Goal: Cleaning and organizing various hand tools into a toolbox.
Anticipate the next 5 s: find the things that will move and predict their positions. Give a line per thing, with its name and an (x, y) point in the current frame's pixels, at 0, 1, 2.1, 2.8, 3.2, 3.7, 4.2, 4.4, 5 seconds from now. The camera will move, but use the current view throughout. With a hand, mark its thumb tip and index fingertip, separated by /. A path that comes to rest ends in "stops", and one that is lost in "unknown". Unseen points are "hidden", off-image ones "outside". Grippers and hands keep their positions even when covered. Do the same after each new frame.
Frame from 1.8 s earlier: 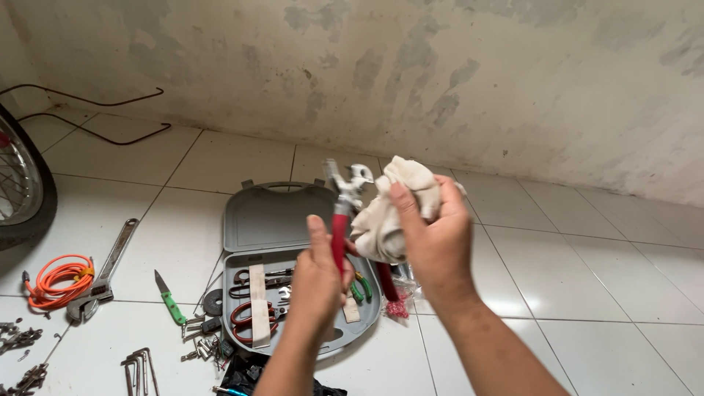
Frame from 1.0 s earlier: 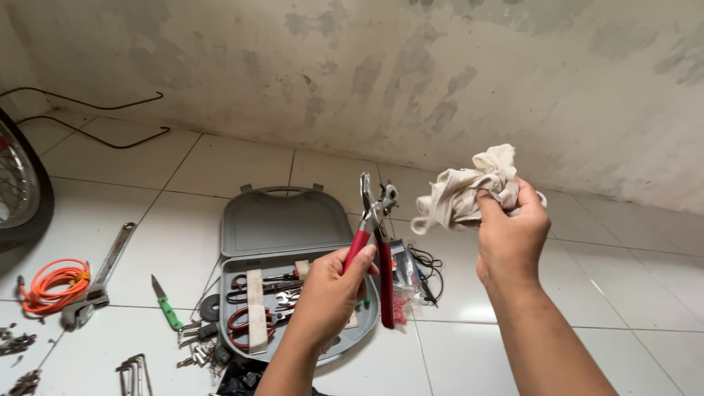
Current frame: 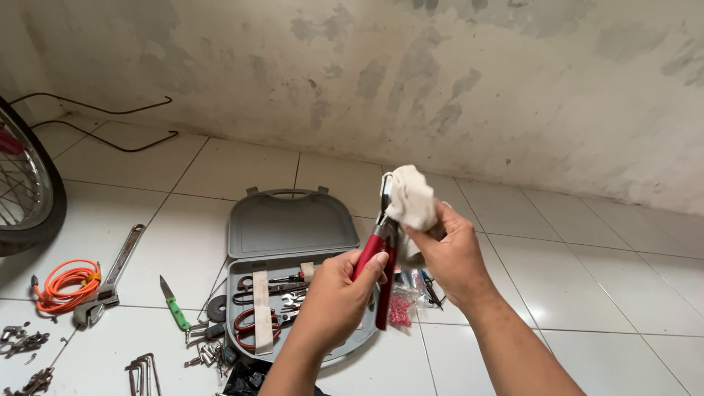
red-handled hole punch pliers: (385, 234) (309, 238) (298, 266) (320, 264) (318, 263) (314, 266) (289, 274) stops
white cleaning cloth: (410, 204) (433, 211) (413, 265) (421, 280) (419, 285) (413, 282) (371, 268) (353, 265) (310, 263)
green-handled knife: (174, 304) (174, 304) (174, 304) (174, 304) (174, 304) (174, 304) (174, 304) (171, 299) (151, 315)
left hand: (383, 255)/(383, 283) (319, 255)/(309, 264) (296, 308)/(287, 308) (310, 308)/(306, 304) (311, 306)/(308, 302) (311, 305)/(310, 298) (199, 304)/(181, 310) (201, 314)/(184, 329) (179, 333)/(170, 333)
right hand: (403, 226)/(406, 201) (443, 225)/(448, 204) (420, 269)/(419, 256) (424, 281)/(424, 277) (421, 286)/(421, 279) (414, 285)/(414, 277) (375, 270)/(372, 259) (357, 268)/(354, 257) (320, 269)/(314, 252)

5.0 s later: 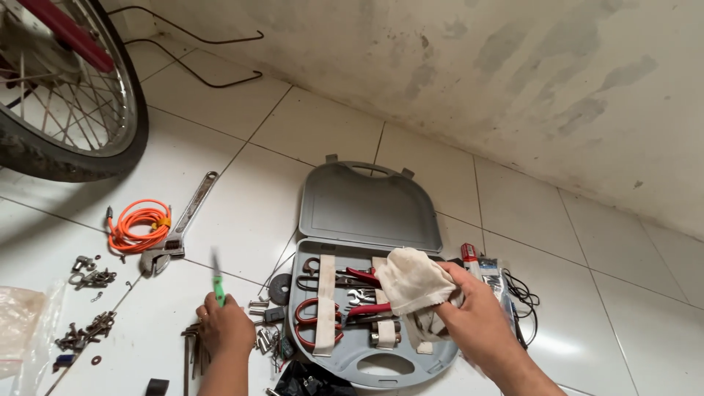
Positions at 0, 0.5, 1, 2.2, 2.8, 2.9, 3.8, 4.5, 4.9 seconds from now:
white cleaning cloth: (416, 286) (418, 263) (485, 220) (515, 268) (489, 262) (502, 266) (453, 272) (504, 298) (532, 297)
green-handled knife: (218, 282) (265, 262) (431, 269) (467, 281) (540, 275) (563, 275) (436, 237) (490, 260) (558, 260)
left hand: (240, 305)/(231, 302) (274, 290)/(266, 277) (423, 305)/(421, 283) (449, 305)/(444, 284) (502, 320)/(496, 286) (520, 342)/(514, 293) (414, 268)/(415, 257) (454, 277)/(463, 266) (503, 318)/(484, 309)
right hand: (429, 298)/(421, 272) (426, 278)/(420, 252) (511, 230)/(502, 207) (540, 285)/(521, 270) (492, 293)/(472, 277) (517, 279)/(492, 266) (496, 297)/(470, 294) (485, 332)/(498, 306) (521, 295)/(525, 288)

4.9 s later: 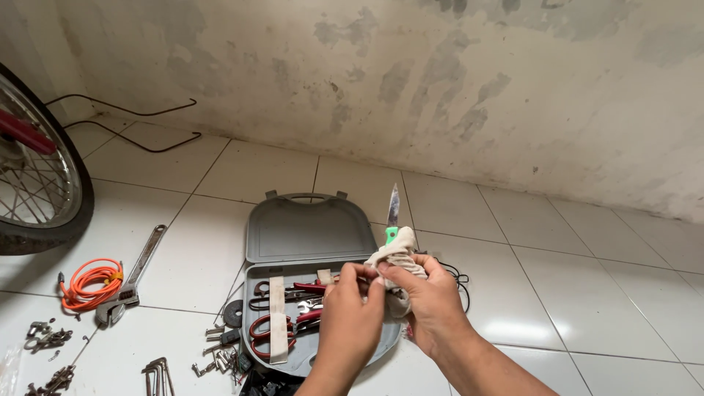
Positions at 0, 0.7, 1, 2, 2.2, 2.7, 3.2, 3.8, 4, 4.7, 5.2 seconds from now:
white cleaning cloth: (397, 262) (410, 249) (484, 225) (408, 235) (408, 238) (432, 248) (454, 271) (457, 280) (457, 280) (450, 286) (443, 291)
green-handled knife: (393, 229) (393, 261) (385, 253) (380, 257) (377, 254) (337, 306) (339, 335) (348, 325) (350, 329) (253, 300) (272, 281)
left hand: (380, 281)/(371, 280) (389, 275)/(385, 286) (371, 271)/(368, 284) (362, 270)/(374, 286) (358, 264)/(362, 286) (316, 318)/(318, 320) (321, 339)/(320, 340) (333, 334)/(333, 336) (339, 345)/(338, 344) (229, 312)/(238, 308) (252, 288)/(246, 292)
right hand: (385, 261)/(396, 258) (406, 245)/(413, 240) (486, 210)/(501, 207) (415, 250)/(420, 233) (409, 261)/(407, 242) (429, 256)/(432, 245) (455, 278)/(454, 268) (458, 286)/(457, 277) (456, 287)/(458, 277) (450, 293)/(452, 284) (448, 301)/(448, 292)

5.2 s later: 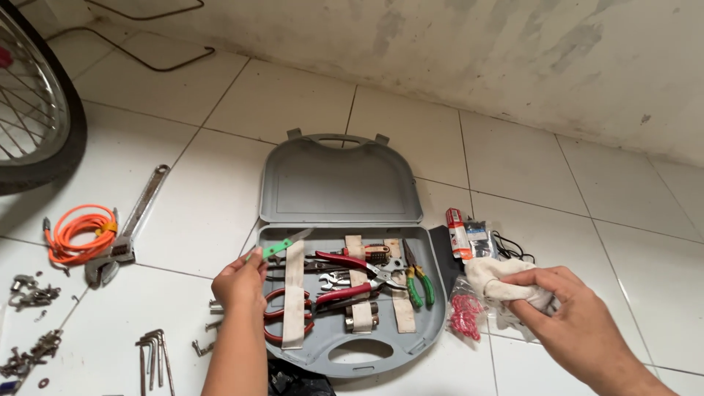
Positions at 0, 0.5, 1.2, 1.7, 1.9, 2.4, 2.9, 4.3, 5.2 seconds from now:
white cleaning cloth: (506, 288) (393, 272) (351, 256) (336, 265) (342, 259) (375, 268) (370, 249) (347, 267) (358, 314)
green-handled knife: (284, 244) (322, 224) (325, 241) (310, 247) (314, 245) (323, 237) (313, 239) (294, 247) (294, 247)
left hand: (260, 251)/(253, 255) (288, 236)/(286, 243) (281, 257)/(278, 252) (284, 262)/(281, 254) (284, 261)/(277, 250) (292, 266)/(280, 239) (292, 274)/(272, 240) (220, 295)/(204, 277) (187, 357)/(177, 354)
right hand: (513, 303)/(512, 289) (380, 241)/(379, 239) (359, 234)/(359, 240) (346, 243)/(351, 244) (351, 240)/(355, 242) (371, 248)/(360, 234) (346, 267)/(322, 246) (333, 239)/(346, 243) (344, 269)/(356, 285)

